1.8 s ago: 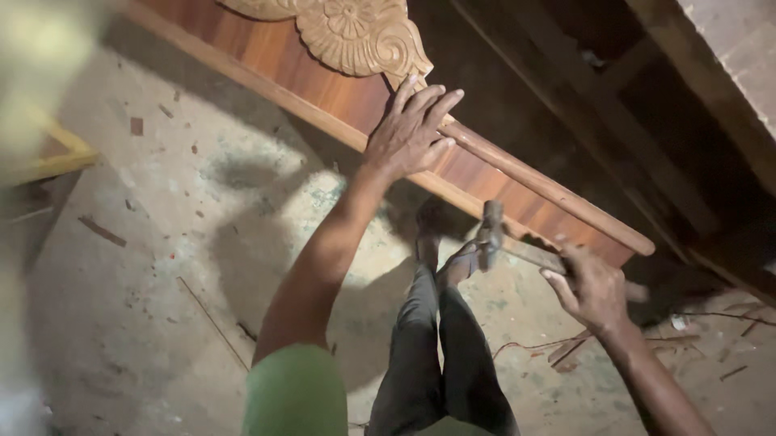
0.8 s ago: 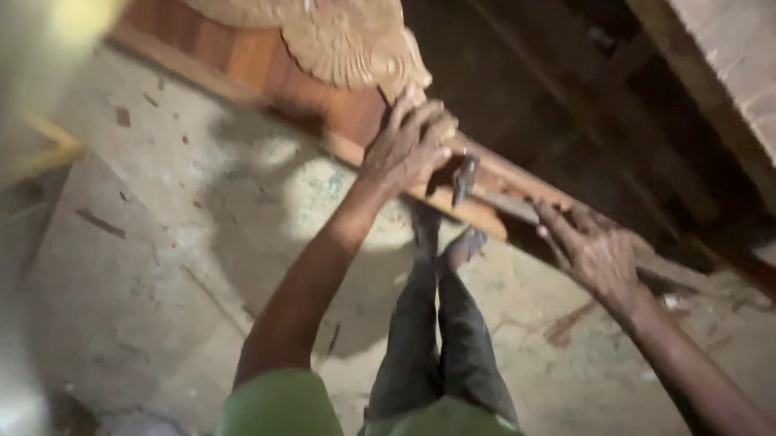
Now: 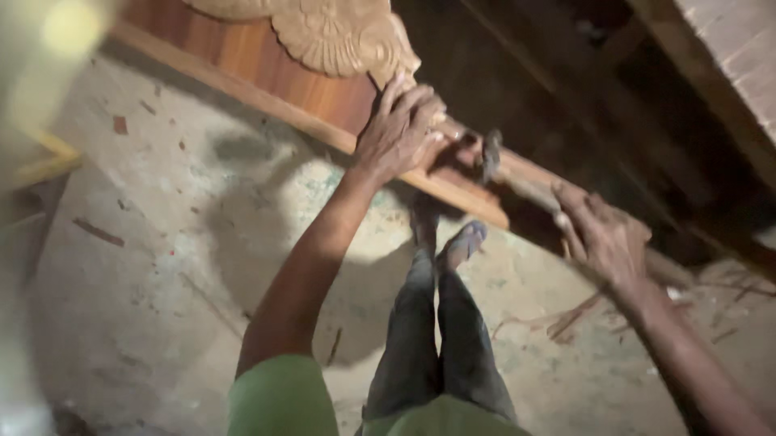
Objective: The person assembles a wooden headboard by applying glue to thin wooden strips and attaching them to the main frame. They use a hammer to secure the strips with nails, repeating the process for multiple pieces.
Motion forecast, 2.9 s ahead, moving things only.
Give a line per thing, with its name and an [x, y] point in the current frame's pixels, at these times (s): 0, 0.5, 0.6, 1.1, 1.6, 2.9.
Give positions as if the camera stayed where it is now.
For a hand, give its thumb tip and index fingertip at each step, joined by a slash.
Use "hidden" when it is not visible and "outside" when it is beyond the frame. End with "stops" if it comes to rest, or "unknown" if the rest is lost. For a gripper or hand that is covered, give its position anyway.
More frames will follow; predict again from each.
hammer with wooden handle: [564, 208] [596, 256] [597, 268] [582, 237] [608, 268] [604, 264]
carved wooden headboard: [327, 97] [348, 108] [352, 109] [358, 109] [353, 107] [354, 102]
left hand: [439, 135]/[441, 99] [455, 150]/[463, 103] [506, 190]/[522, 152] [526, 175]/[535, 150] [527, 168]/[538, 146] [532, 174]/[539, 146]
right hand: [558, 221]/[558, 188] [581, 305]/[605, 276] [582, 311]/[609, 286] [574, 282]/[597, 265] [587, 292]/[624, 272] [591, 289]/[614, 262]

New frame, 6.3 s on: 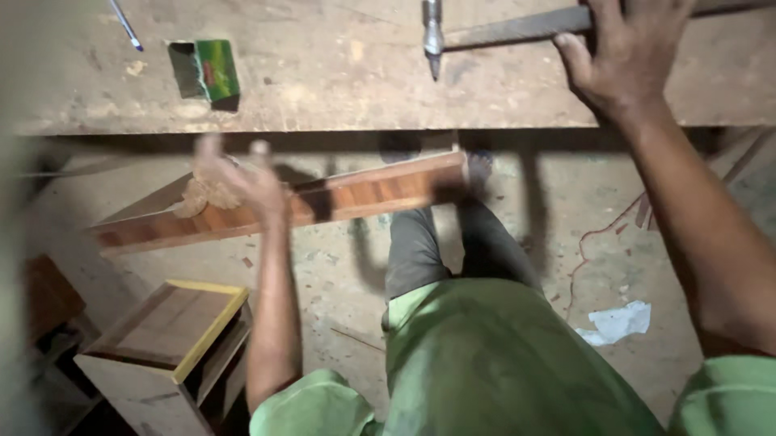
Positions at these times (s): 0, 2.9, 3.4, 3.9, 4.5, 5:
hammer with wooden handle: [564, 22] [569, 32] [557, 31] [548, 22] [577, 19] outside
carved wooden headboard: [273, 208] [255, 209] [275, 211] [284, 237] stops
left hand: [258, 140]/[209, 128] [369, 201]/[370, 195] [415, 168]/[412, 172] [427, 241]/[410, 225] [431, 237]/[425, 213] [449, 233]/[440, 205]
right hand: [572, 48]/outside [580, 59]/[608, 19] [577, 56]/[606, 16] [563, 45]/outside [552, 44]/outside unknown

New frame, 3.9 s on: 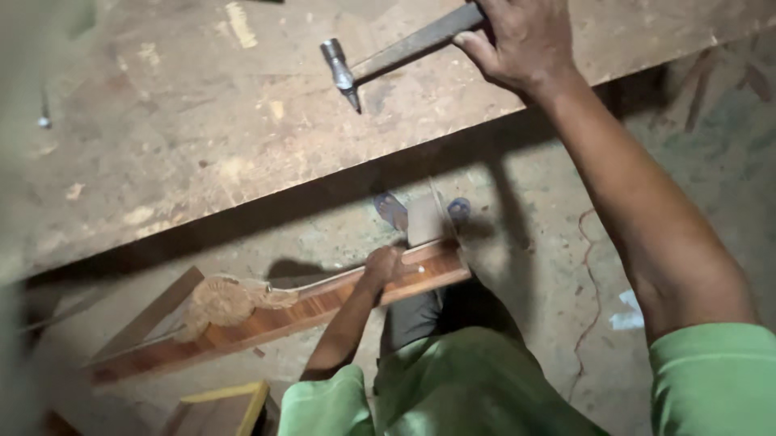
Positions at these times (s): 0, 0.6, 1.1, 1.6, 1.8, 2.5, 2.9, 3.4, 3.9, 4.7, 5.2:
hammer with wooden handle: [443, 30] [463, 17] outside stops
thin wooden strip: hidden hidden hidden outside outside [475, 62] [476, 22] [469, 36] [451, 15] outside outside
left hand: [421, 272]/[400, 262] [423, 267]/[410, 246] [439, 257]/[421, 232] [442, 244]/[411, 228] [440, 242]/[407, 227] [386, 266]/[355, 235] [413, 247]/[359, 244] [399, 298]/[366, 263] [428, 304]/[385, 268] [427, 213]/[376, 212] [454, 189]/[385, 195]

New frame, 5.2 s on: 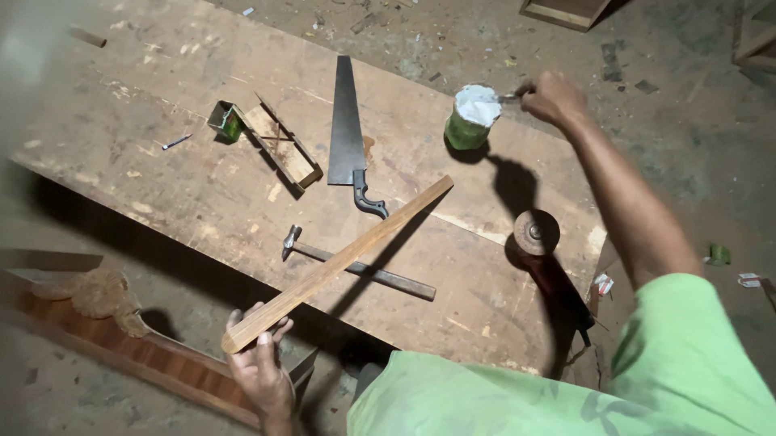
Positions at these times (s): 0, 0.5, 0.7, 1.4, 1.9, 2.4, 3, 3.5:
thin wooden strip: [343, 259] [349, 266] [346, 277] [334, 298] [333, 295] [329, 297] [332, 291] [328, 296]
glue spreader stick: [509, 97] [518, 123] [498, 177] [419, 252] [432, 239] [442, 226] [449, 222] [443, 223]
left hand: [263, 334]/[238, 312] [262, 342]/[251, 322] [251, 364]/[243, 347] [231, 393]/[224, 388] [221, 393]/[212, 391] [213, 393]/[210, 389] stops
right hand: [527, 100]/[514, 93] [536, 149]/[529, 136] [514, 212]/[509, 202] [439, 273]/[434, 259] [451, 259]/[446, 246] [456, 245]/[453, 232] stops

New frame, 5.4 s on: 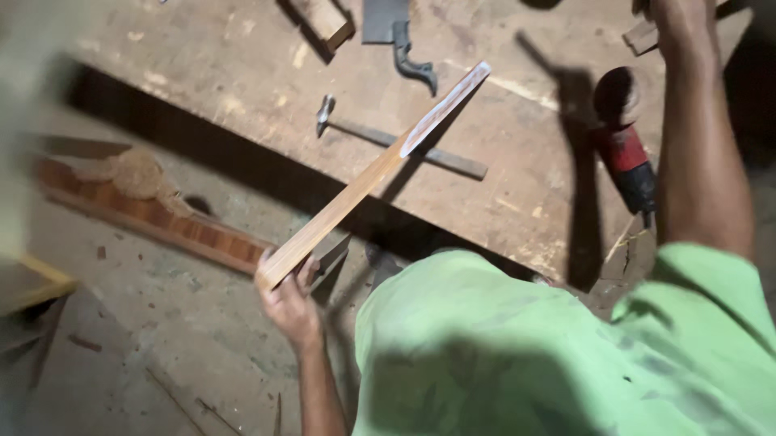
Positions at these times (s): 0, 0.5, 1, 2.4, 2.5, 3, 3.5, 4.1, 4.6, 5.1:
thin wooden strip: [380, 170] [376, 173] [374, 178] [380, 177] [381, 177] [381, 178] [379, 182] [380, 159] [383, 162] [390, 156]
glue spreader stick: hidden [354, 245] [370, 221] [448, 167] [447, 172] [417, 192] [323, 295] [593, 49] hidden hidden
left hand: [286, 271]/[270, 251] [316, 250]/[303, 230] [314, 254]/[301, 235] [318, 257]/[304, 238] [318, 257]/[304, 240] [322, 257]/[308, 239] [320, 264]/[310, 238] [295, 243]/[278, 227] [291, 259]/[277, 246] [307, 251]/[275, 236]
right hand: outside [390, 260]/[376, 247] [410, 245]/[394, 226] [461, 194]/[459, 175] [467, 200]/[464, 181] [441, 224]/[433, 203] [377, 323]/[350, 299] [625, 104]/[625, 85] unknown

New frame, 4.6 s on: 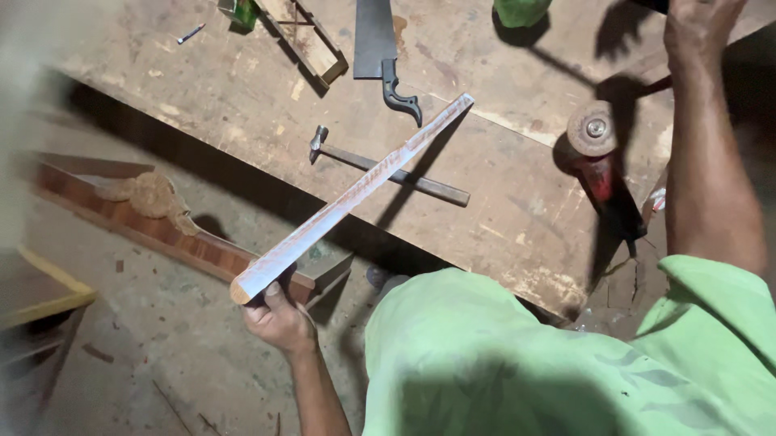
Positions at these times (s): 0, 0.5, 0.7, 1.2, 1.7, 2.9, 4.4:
carved wooden headboard: [164, 230] [164, 230] [164, 230] [164, 230] [164, 230] [198, 257] [189, 252]
thin wooden strip: [361, 190] [365, 185] [358, 181] [315, 237] [376, 310] [346, 300] [333, 284]
left hand: [269, 280]/[258, 268] [282, 273]/[256, 258] [279, 258]/[255, 247] [222, 275]/[218, 275] [239, 314]/[238, 302] [313, 309]/[316, 286] [316, 306]/[319, 292]

